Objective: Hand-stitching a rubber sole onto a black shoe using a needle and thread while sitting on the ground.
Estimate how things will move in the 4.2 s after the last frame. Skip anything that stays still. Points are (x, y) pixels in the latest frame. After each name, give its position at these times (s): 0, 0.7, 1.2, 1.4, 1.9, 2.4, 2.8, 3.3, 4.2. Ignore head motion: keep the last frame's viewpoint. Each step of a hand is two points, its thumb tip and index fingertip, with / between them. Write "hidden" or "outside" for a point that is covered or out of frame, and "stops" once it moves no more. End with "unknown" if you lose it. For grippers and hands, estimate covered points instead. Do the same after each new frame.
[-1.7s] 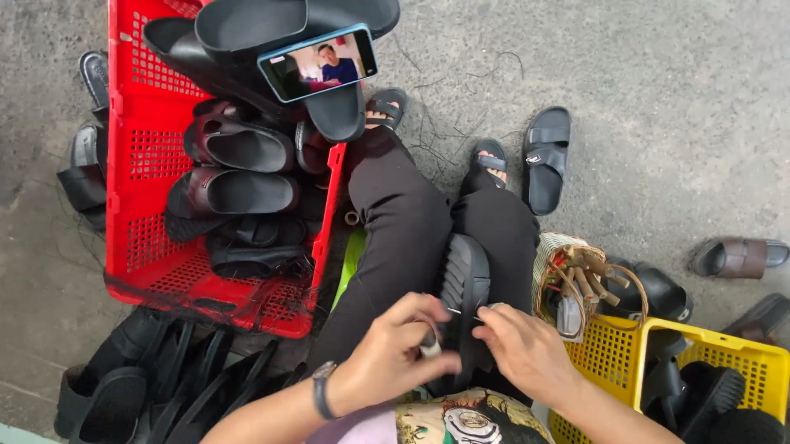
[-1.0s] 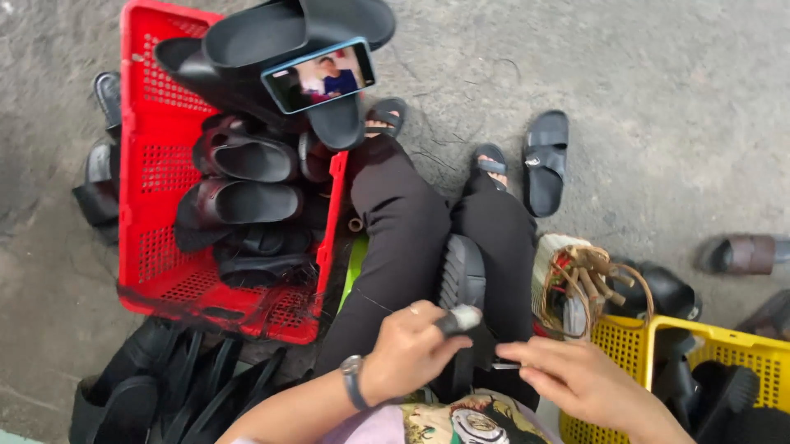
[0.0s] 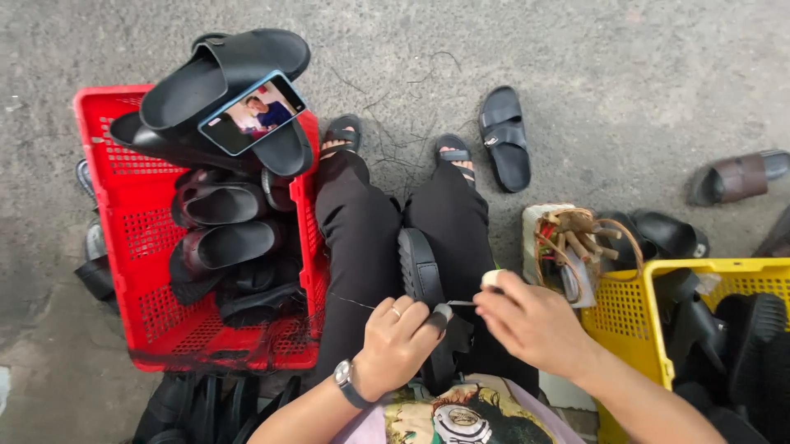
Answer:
wooden-handled stitching awl: (479, 302) (463, 314) (496, 296) (478, 321) (463, 312) (470, 303) (448, 307) (446, 306) (526, 292)
black stitching thread: (358, 303) (347, 309) (456, 297) (412, 307) (381, 270) (342, 283) (342, 287) (338, 286) (349, 314)
left hand: (441, 323)/(438, 324) (427, 333)/(419, 339) (425, 331)/(393, 316) (414, 325)/(423, 332) (345, 223)/(350, 246) (422, 328)/(405, 274) (428, 337)/(415, 278) (423, 335)/(410, 284) (429, 327)/(421, 327)
right hand: (485, 311)/(481, 297) (479, 319)/(470, 308) (500, 329)/(514, 316) (483, 333)/(468, 318) (457, 328)/(448, 291) (480, 313)/(441, 291) (457, 326)/(443, 304) (457, 317)/(438, 297) (536, 308)/(487, 291)

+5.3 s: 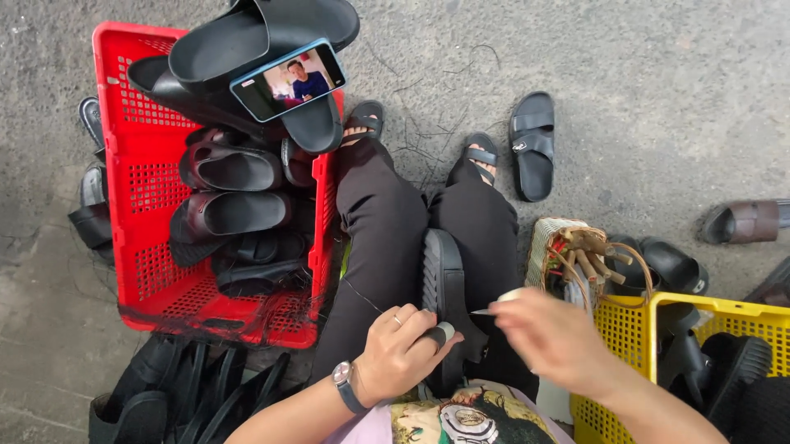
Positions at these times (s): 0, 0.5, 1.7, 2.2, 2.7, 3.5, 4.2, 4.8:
wooden-handled stitching awl: (492, 312) (623, 294) (489, 298) (469, 303) (514, 306) (490, 308) (476, 308) (478, 306)
black stitching thread: (364, 298) (495, 296) (366, 267) (417, 295) (356, 297) (369, 293) stops
left hand: (456, 332)/(439, 339) (445, 333)/(419, 303) (441, 315)/(426, 274) (436, 322)/(409, 318) (453, 313)/(440, 288) (455, 328)/(446, 328) (456, 327)/(438, 329) (448, 326)/(437, 332)
right hand: (510, 330)/(495, 310) (626, 307)/(624, 253) (502, 314)/(464, 283) (472, 324)/(463, 297) (515, 321)/(475, 286) (505, 318)/(494, 302) (496, 318)/(480, 299) (499, 319)/(485, 299)

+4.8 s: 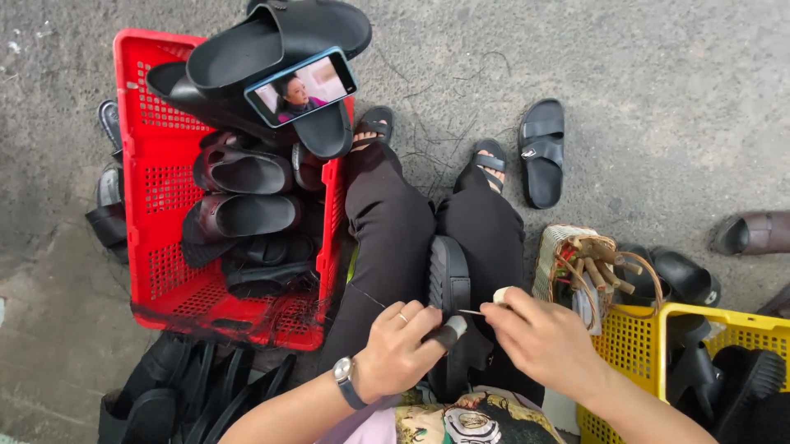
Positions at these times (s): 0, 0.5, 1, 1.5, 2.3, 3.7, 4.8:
wooden-handled stitching awl: (481, 312) (508, 315) (505, 324) (500, 297) (471, 304) (611, 299) (499, 293)
black stitching thread: (370, 297) (471, 309) (439, 242) (369, 261) (429, 299) (506, 299) hidden
left hand: (451, 331)/(440, 337) (441, 328)/(421, 319) (420, 174)/(448, 198) (432, 315)/(427, 267) (424, 336)/(432, 308) (460, 338)/(432, 324) (428, 298)/(419, 264)
right hand: (502, 325)/(488, 305) (494, 353)/(489, 305) (481, 323)/(471, 318) (496, 313)/(466, 289) (471, 319)/(471, 295) (632, 286)/(630, 265) (496, 305)/(465, 283)

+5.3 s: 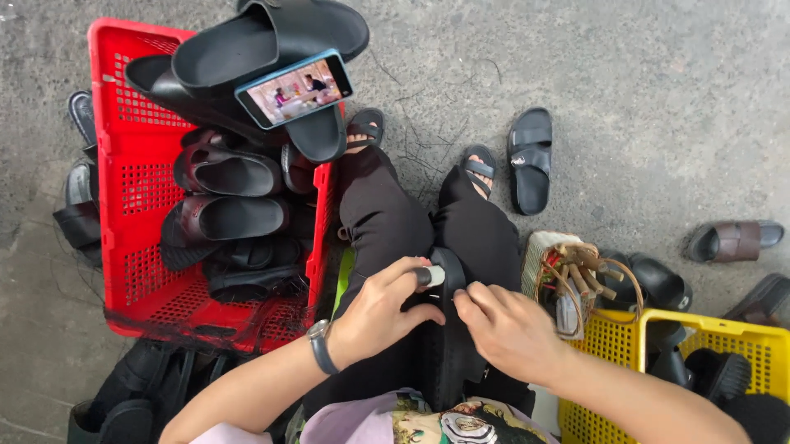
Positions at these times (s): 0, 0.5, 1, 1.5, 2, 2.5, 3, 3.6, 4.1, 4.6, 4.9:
black rubber-soled sandal: (452, 328) (437, 330) (442, 327) (448, 328) (456, 326) (454, 325) (449, 326) (456, 349) (449, 369) (443, 355) (433, 344)
wooden-handled stitching awl: (462, 300) (463, 304) (463, 300) (507, 312) (516, 330) (482, 308) (493, 316) (490, 347) (507, 347) (463, 320) (461, 308)
black stitching thread: hidden (429, 300) (428, 303) (398, 299) (367, 295) (373, 296) (394, 294) (422, 293) (354, 316) (400, 305) (425, 298)
left hand: (440, 318)/(434, 284) (418, 316)/(424, 301) (416, 346)/(399, 347) (435, 309)/(425, 305) (446, 327)/(437, 336) (462, 326)/(452, 333) (431, 327)/(416, 321) (388, 218)/(392, 239) (436, 364)/(429, 331) (439, 347)/(424, 318) (412, 355)/(426, 325)
right hand: (472, 313)/(459, 290) (465, 319)/(467, 297) (471, 310)/(471, 296) (498, 326)/(461, 293) (516, 343)/(514, 326) (495, 323)/(486, 302) (479, 337)/(474, 280) (483, 356)/(481, 323) (506, 355)/(467, 325) (478, 336)/(460, 315) (464, 318)/(461, 299)

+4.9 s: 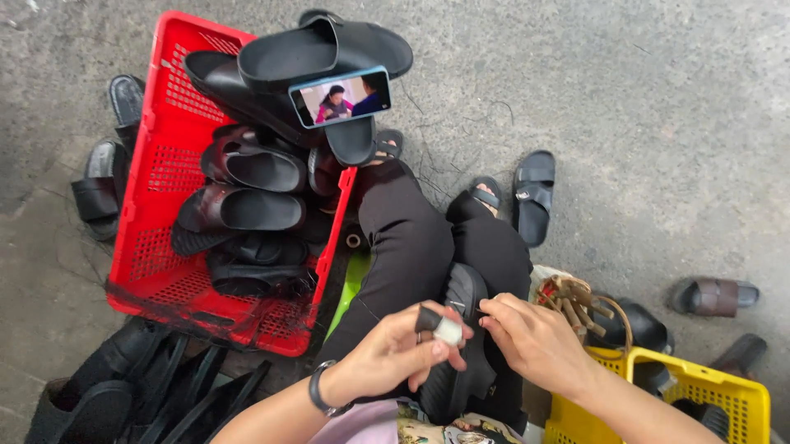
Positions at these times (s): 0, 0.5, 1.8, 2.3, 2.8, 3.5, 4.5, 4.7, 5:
black rubber-soled sandal: (459, 342) (457, 326) (474, 328) (467, 333) (458, 338) (457, 333) (466, 336) stops
wooden-handled stitching awl: (484, 313) (558, 295) (520, 322) (514, 320) (478, 317) (514, 321) (493, 373) (520, 382) (548, 387)
black stitching thread: (453, 298) (492, 295) (458, 260) (381, 256) hidden hidden (407, 292) (484, 350) (448, 318)
left hand: (442, 348)/(456, 321) (465, 314)/(458, 299) (450, 174)/(464, 202) (453, 328)/(453, 284) (456, 334)/(431, 304) (442, 320)/(441, 306) (355, 274)/(357, 264) (365, 275)/(370, 244) (412, 320)/(430, 337)
right hand: (485, 324)/(486, 304) (555, 306)/(519, 279) (500, 321)/(487, 308) (505, 329)/(479, 300) (481, 332)/(477, 312) (505, 337)/(472, 303) (492, 401)/(491, 403) (527, 401)/(535, 407) (545, 399)/(543, 403)

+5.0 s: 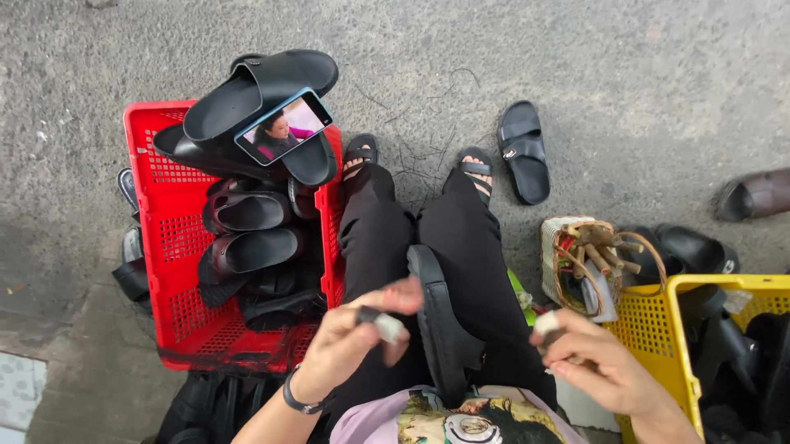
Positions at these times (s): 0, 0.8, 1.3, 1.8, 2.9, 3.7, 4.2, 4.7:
black rubber-soled sandal: (444, 326) (444, 326) (444, 326) (444, 326) (444, 326) (457, 320) (463, 331) (459, 271)
wooden-handled stitching awl: (555, 355) (561, 293) (575, 307) (491, 281) (445, 304) (546, 310) (535, 293) (517, 263)
black stitching thread: (413, 316) (376, 296) (445, 264) (442, 277) (415, 293) hidden hidden hidden
red thread snips: (541, 308) (557, 315) (569, 308) (468, 288) (433, 292) (547, 301) hidden hidden
left hand: (373, 328)/(398, 338) (366, 322)/(344, 274) (420, 291)/(418, 279) (428, 294)/(426, 283) (411, 308)/(404, 303) (437, 264)/(420, 233) (455, 274)/(437, 238) (471, 366)/(481, 351)
right hand: (555, 369)/(553, 373) (553, 306)/(558, 302) (568, 328)/(562, 309) (460, 308)/(457, 272) (462, 280)/(453, 270) (543, 313)/(549, 311) (539, 303)/(545, 299) (528, 274)/(519, 237)

